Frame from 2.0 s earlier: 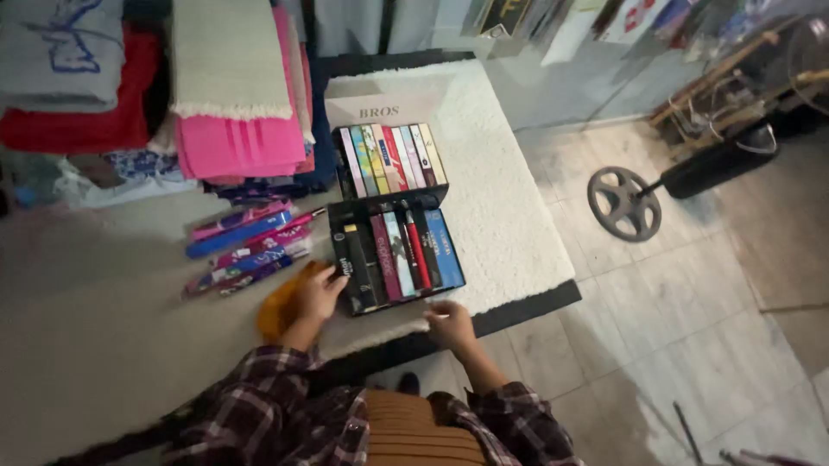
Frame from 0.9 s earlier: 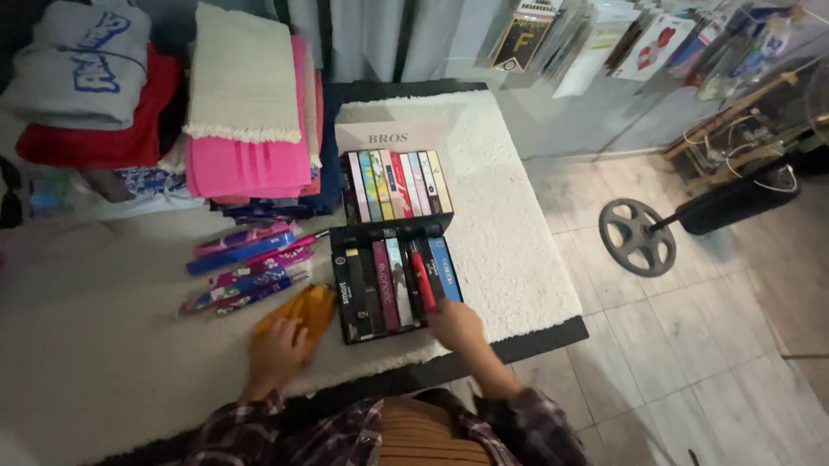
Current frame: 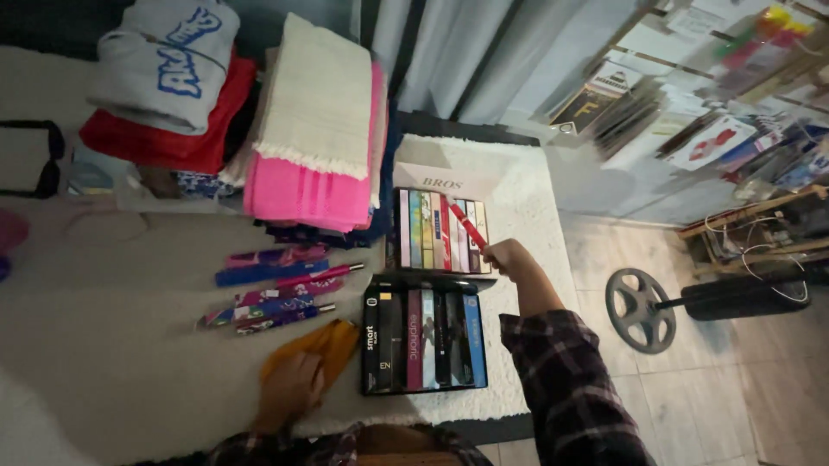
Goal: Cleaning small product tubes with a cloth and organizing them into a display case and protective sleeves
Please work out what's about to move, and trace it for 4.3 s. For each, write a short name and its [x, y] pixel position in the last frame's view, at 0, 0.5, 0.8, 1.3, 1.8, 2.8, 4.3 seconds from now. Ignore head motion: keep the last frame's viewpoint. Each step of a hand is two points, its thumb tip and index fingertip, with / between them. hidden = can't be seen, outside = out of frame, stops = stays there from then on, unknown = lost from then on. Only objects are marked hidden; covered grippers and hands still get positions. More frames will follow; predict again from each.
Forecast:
red perfume tube: [468, 227] [443, 232] [450, 236] stops
orange cloth: [315, 352] [315, 358] [317, 357] [319, 364] [322, 361] [494, 416] [462, 403]
slim black perfume box: [459, 339] [459, 339] [459, 339] [459, 339] [462, 343] [452, 344] [518, 425]
left hand: [320, 371]/[319, 362] [322, 377]/[321, 366] [321, 380]/[321, 368] [322, 375]/[318, 365] [322, 374]/[321, 361] [459, 396]/[486, 390] [445, 385]/[428, 389]
right hand: [485, 253]/[487, 263] [453, 268]/[452, 254] [459, 265]/[456, 257] [499, 272]/[493, 267] [459, 384]/[474, 380] [473, 435]/[491, 402] [553, 459]/outside

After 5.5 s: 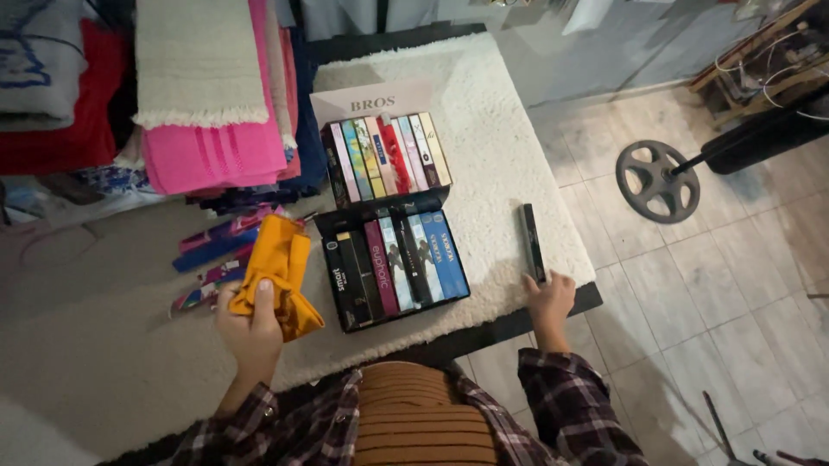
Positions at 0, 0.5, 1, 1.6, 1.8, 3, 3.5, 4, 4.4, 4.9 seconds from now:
orange cloth: [277, 277] [262, 276] [318, 355] [286, 388] [305, 378] [264, 344] stops
black perfume tube: [411, 255] [409, 256] [412, 267] [296, 313] [319, 314] [331, 324] stops
slim teal perfume box: [395, 263] [395, 263] [395, 263] [395, 263] [390, 269] [460, 369] [486, 390] [509, 385] [521, 388] [522, 406]
left hand: [268, 281]/[261, 296] [248, 281]/[247, 305] [333, 323]/[328, 303] [309, 342]/[286, 362] [320, 346]/[304, 359] [458, 338]/[470, 305] [467, 362]/[465, 329] [502, 368]/[494, 331] [502, 349]/[491, 325] [500, 334]/[501, 332]
right hand: [525, 276]/[550, 270] [414, 299]/[429, 290] [417, 313]/[420, 316] [397, 305]/[413, 293] [400, 302]/[414, 291] [454, 350]/[443, 333] [486, 358]/[471, 340] [473, 368]/[463, 355] [481, 360]/[459, 363] [480, 368]/[472, 409]

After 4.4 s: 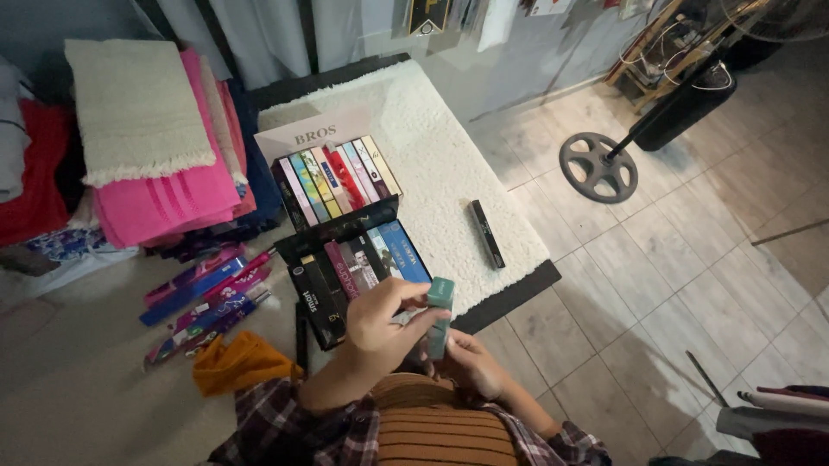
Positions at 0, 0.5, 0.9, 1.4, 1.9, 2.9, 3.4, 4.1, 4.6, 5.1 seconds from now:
slim teal perfume box: [439, 316] [442, 327] [444, 332] [451, 329] [449, 337] [457, 347] [463, 347] [470, 352] [482, 356] [471, 364]
left hand: [446, 310]/[429, 288] [444, 299]/[443, 296] [446, 302]/[433, 271] [428, 300]/[425, 300] [429, 281]/[427, 288] [434, 350]/[433, 324] [435, 370]/[426, 349] [433, 375]/[425, 357] [433, 379]/[425, 373] [432, 386]/[425, 370]
right hand: [446, 339]/[428, 347] [446, 346]/[446, 384] [447, 347]/[448, 391] [468, 337]/[452, 362] [454, 339]/[461, 390] [483, 339]/[474, 356] [494, 340]/[497, 348] [499, 347]/[506, 349] [504, 366]/[515, 337] [496, 361]/[500, 357]

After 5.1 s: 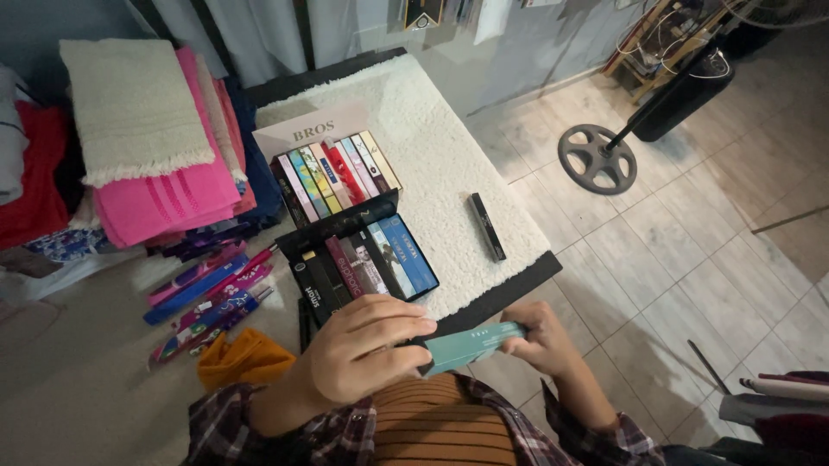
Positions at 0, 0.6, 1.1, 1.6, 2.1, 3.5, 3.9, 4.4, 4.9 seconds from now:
slim teal perfume box: [471, 347] [460, 352] [447, 316] [437, 318] [416, 306] [465, 254] [466, 256] [472, 258] [482, 259]
pale blue perfume tube: hidden hidden hidden hidden hidden [484, 166] [483, 171] [488, 174] [500, 179]
left hand: [433, 369]/[426, 353] [432, 381]/[419, 350] [420, 323]/[398, 326] [395, 325]/[392, 311] [364, 303]/[373, 282] [400, 153]/[400, 113] [398, 157]/[397, 116] [400, 161]/[402, 118] [409, 168]/[413, 128]
right hand: [497, 347]/[501, 344] [487, 344]/[493, 353] [482, 334]/[473, 345] [456, 333]/[474, 323] [432, 317]/[457, 312] [560, 204]/[556, 194] [561, 208]/[559, 205] [571, 208]/[564, 202] [585, 213]/[580, 207]

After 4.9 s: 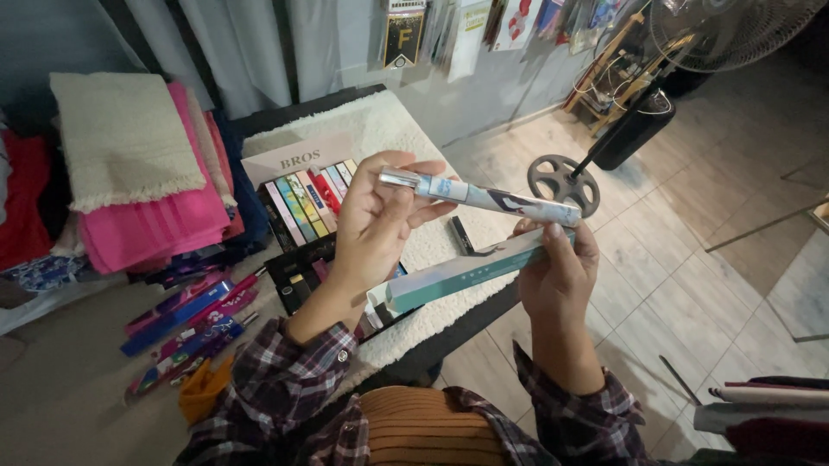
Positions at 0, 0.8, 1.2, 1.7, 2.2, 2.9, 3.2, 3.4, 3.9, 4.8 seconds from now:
slim teal perfume box: [466, 271] [482, 268] [482, 266] [504, 278] [621, 292] [604, 304] [592, 306] [530, 295] [442, 292] [432, 315]
pale blue perfume tube: [479, 197] [497, 206] [500, 206] [527, 204] [670, 210] [641, 220] [626, 223] [552, 225] [325, 286] [324, 306]
left hand: [401, 187]/[403, 154] [423, 201]/[422, 181] [421, 199]/[421, 178] [454, 197]/[456, 166] [565, 193]/[581, 131] [536, 191]/[539, 180] [525, 200]/[527, 185] [467, 210]/[469, 179] [239, 290]/[246, 268] [261, 326]/[255, 300]
right hand: [553, 226]/[549, 221] [581, 225]/[574, 229] [587, 227]/[579, 224] [612, 230]/[605, 228] [755, 259]/[738, 238] [721, 261]/[725, 209] [701, 259]/[704, 211] [639, 245]/[624, 222] [480, 292]/[464, 307] [477, 301]/[465, 313]

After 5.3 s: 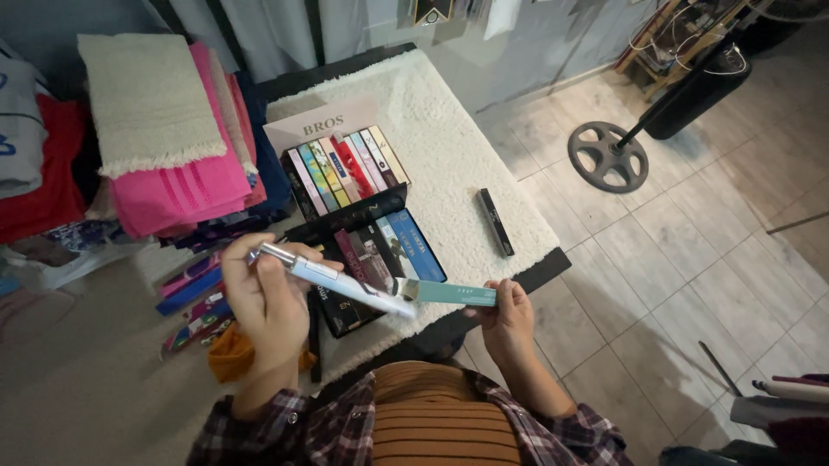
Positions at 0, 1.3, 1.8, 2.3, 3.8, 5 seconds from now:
slim teal perfume box: [456, 294] [454, 298] [455, 303] [439, 311] [425, 341] [427, 335]
pale blue perfume tube: [334, 281] [329, 283] [336, 287] [373, 295] hidden hidden
left hand: [261, 259]/[264, 236] [278, 284]/[266, 259] [267, 286]/[262, 263] [339, 284]/[330, 266] [414, 320]/[412, 301] [412, 313]/[415, 281]
right hand: [510, 281]/[496, 289] [520, 283]/[508, 290] [507, 286]/[496, 295] [483, 294]/[470, 309] [442, 349]/[430, 356] [444, 347]/[434, 350]

